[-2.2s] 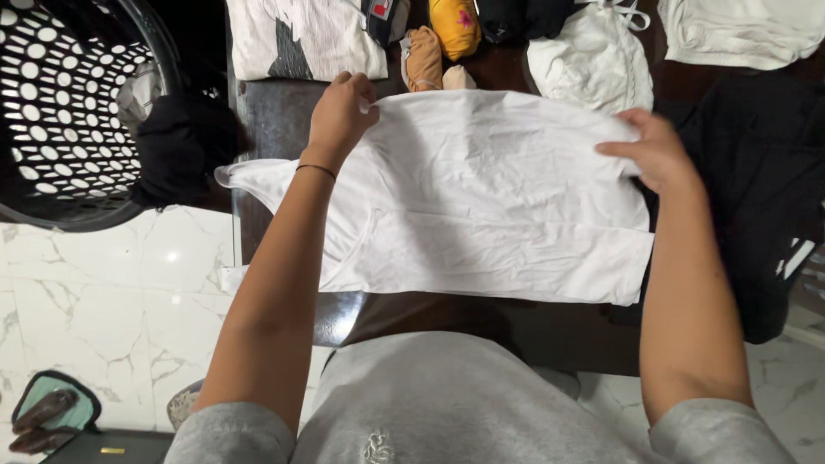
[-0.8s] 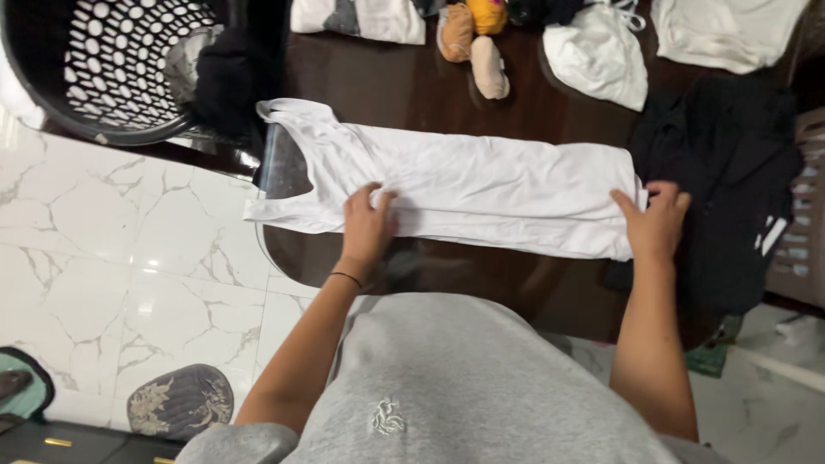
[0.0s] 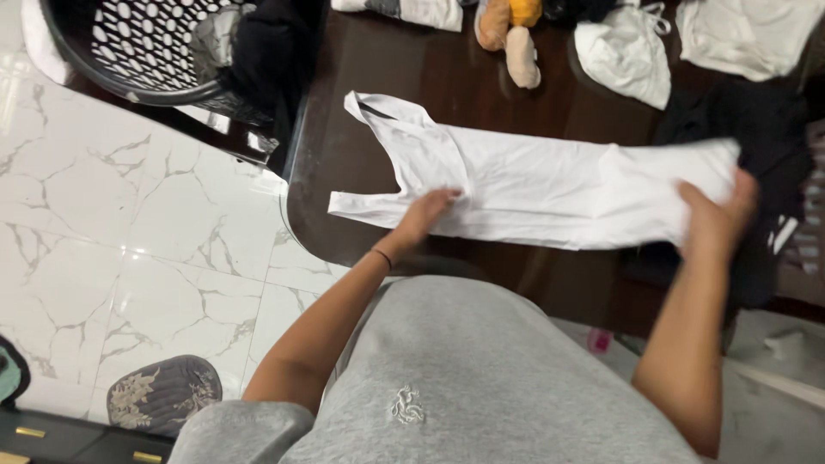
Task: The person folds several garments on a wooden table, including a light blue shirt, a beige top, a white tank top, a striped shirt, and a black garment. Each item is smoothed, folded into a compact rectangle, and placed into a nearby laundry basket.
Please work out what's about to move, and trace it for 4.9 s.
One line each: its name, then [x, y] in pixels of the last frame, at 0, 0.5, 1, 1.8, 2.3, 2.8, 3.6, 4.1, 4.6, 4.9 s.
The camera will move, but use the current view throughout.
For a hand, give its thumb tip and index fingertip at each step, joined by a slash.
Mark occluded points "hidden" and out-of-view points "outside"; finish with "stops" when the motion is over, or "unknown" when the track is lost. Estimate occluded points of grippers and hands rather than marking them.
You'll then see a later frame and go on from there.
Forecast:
white tank top: [541, 189] [463, 174] [465, 171] [464, 177] [465, 175] [468, 175] [486, 146] [500, 177] [592, 220] [722, 241]
left hand: [444, 200]/[457, 189] [399, 171]/[400, 128] [420, 173]/[404, 152] [410, 148]/[401, 131] [411, 133]/[392, 111] [401, 160]/[385, 130] [367, 120]/[412, 108] [400, 165]/[405, 167] [533, 176]/[529, 177] [647, 191]/[644, 208]
right hand: [669, 187]/[718, 166] [538, 198]/[561, 178] [492, 201]/[519, 159] [478, 183]/[501, 143] [478, 182]/[500, 142] [495, 181]/[527, 144] [598, 217]/[568, 207] [566, 221]/[581, 221] [661, 228]/[687, 195] [799, 286]/outside

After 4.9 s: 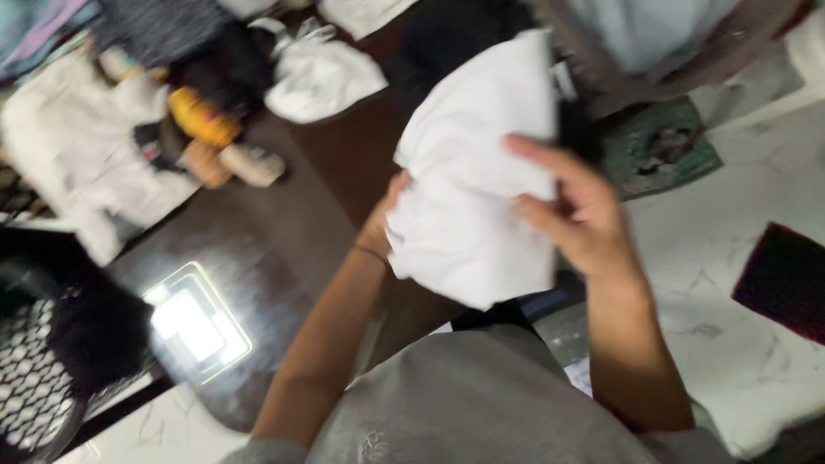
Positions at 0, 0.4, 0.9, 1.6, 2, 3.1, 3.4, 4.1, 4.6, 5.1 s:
white tank top: [474, 180] [616, 69] [642, 36] [637, 9] [637, 9] hidden hidden hidden hidden hidden
white striped shirt: [52, 328] [52, 328] [52, 328] [52, 328] [52, 328] [52, 328] [159, 278] [79, 428] [293, 262] [311, 229]
left hand: [412, 169]/[437, 169] outside [655, 15]/outside [598, 57]/outside [369, 239]/[345, 201] [81, 426]/[58, 413] [68, 410]/[50, 403] [130, 396]/[85, 367] [190, 322]/[156, 308] [264, 315]/[246, 314]
right hand: [523, 203]/[524, 146] [687, 126]/[725, 77] [604, 97]/[674, 21] [570, 81]/[613, 18] [373, 244]/[345, 191] [135, 330]/[122, 308] [185, 299]/[186, 276] [218, 375]/[188, 331] [425, 130]/[414, 108] [419, 251]/[404, 234]

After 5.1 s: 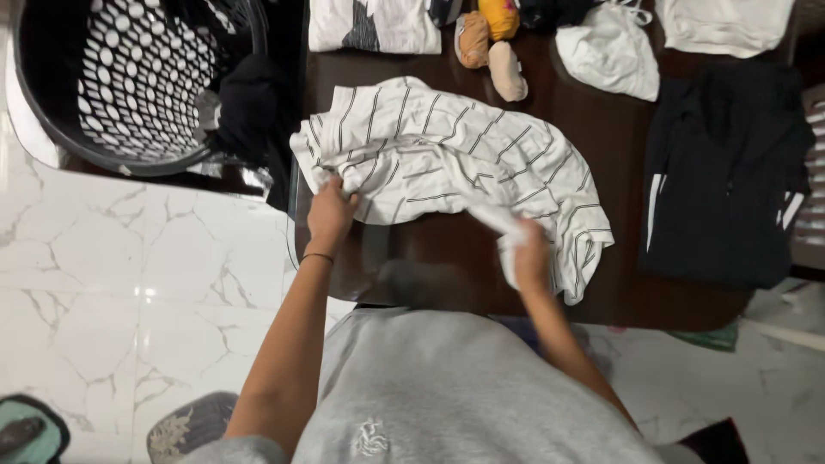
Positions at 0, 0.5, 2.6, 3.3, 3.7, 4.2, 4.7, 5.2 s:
white striped shirt: [464, 155] [472, 212] [524, 148] [474, 187] [456, 199] [463, 214] [476, 212] [485, 204]
left hand: [356, 193]/[339, 181] [326, 127]/[319, 119] [268, 195]/[282, 169] [310, 235]/[298, 241] [296, 192]/[298, 199] [296, 200]/[308, 214] [301, 187]/[308, 191] [257, 106]/[262, 103]
right hand: [519, 239]/[521, 216] [633, 174]/[638, 162] [811, 227]/[790, 224] [625, 269]/[634, 260] [570, 195]/[593, 170] [630, 229]/[651, 214] [659, 196]/[667, 188] [759, 148]/[760, 130]

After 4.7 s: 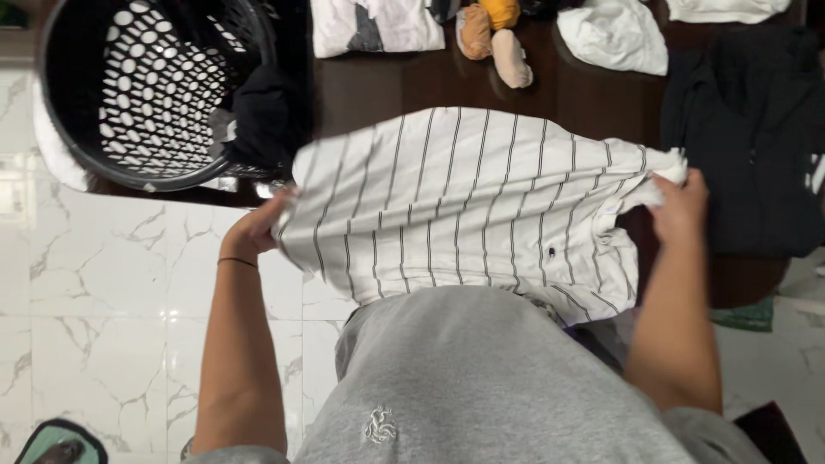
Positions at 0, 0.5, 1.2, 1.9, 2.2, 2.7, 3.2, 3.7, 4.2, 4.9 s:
white striped shirt: [470, 206] [478, 197] [479, 157] [496, 66] [469, 167] [479, 180] [476, 191] [475, 195] [478, 185] [466, 210]
left hand: [291, 191]/[299, 195] [240, 112]/[245, 109] [268, 207]/[271, 203] [209, 134]/[204, 101] [239, 224]/[231, 205] [341, 204]/[328, 177] [529, 184]/[546, 142] [536, 178]/[540, 168] [520, 268]/[556, 251] [296, 119]/[296, 111]
right hand: [655, 176]/[663, 168] [754, 119]/[752, 100] [762, 202]/[769, 185] outside [692, 250]/[687, 234] [628, 192]/[643, 177] [598, 156]/[600, 144] [607, 191]/[621, 157] [638, 258]/[628, 235] [595, 125]/[614, 113]

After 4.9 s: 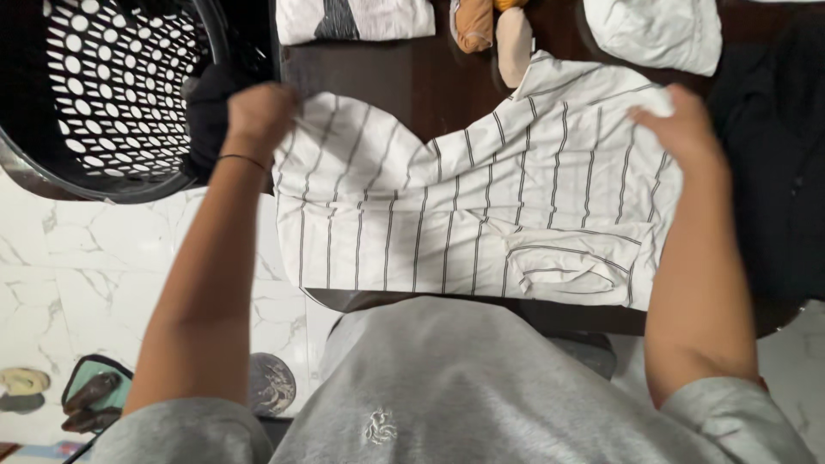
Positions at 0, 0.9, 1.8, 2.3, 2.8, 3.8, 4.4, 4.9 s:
white striped shirt: [477, 200] [484, 212] [500, 213] [476, 210] [456, 196] [439, 202] [526, 210] outside
left hand: [287, 109]/[286, 100] [257, 229]/[252, 216] [311, 218]/[295, 199] [359, 213]/[390, 211] [366, 208]/[342, 175] [349, 178]/[325, 149] [450, 188]/[447, 145] [752, 103]/[754, 74]
right hand: [630, 110]/[655, 96] [691, 201]/[696, 192] [708, 212]/[727, 210] [556, 220]/[581, 191] [531, 224]/[558, 192] [543, 178]/[581, 146] [621, 225]/[646, 206] outside

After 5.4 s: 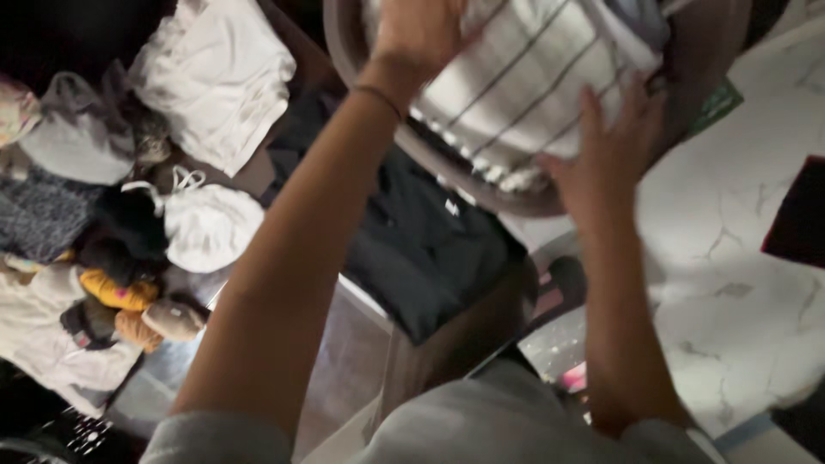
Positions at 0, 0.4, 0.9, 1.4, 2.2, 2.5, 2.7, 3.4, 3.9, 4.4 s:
white striped shirt: [528, 77] [538, 76] [478, 94] hidden hidden hidden hidden hidden hidden hidden
crumpled white and gray clothes bundle: outside outside outside outside [150, 425] [184, 391] [200, 373] outside outside outside
black garment: outside outside outside outside outside outside outside outside [251, 333] [207, 387]
left hand: [487, 50]/outside [522, 66]/outside [359, 294]/[366, 258] [244, 435]/[220, 418] [174, 421]/[164, 410] [226, 354]/[192, 341] [255, 341]/[228, 336] [7, 451]/[38, 401] [244, 328]/[251, 318] outside
right hand: [537, 167]/[579, 95] [524, 174]/[569, 91] [368, 253]/[347, 206] [242, 425]/[201, 410] outside outside outside [107, 455]/[117, 392] [228, 439]/[177, 407] [213, 382]/[204, 353]

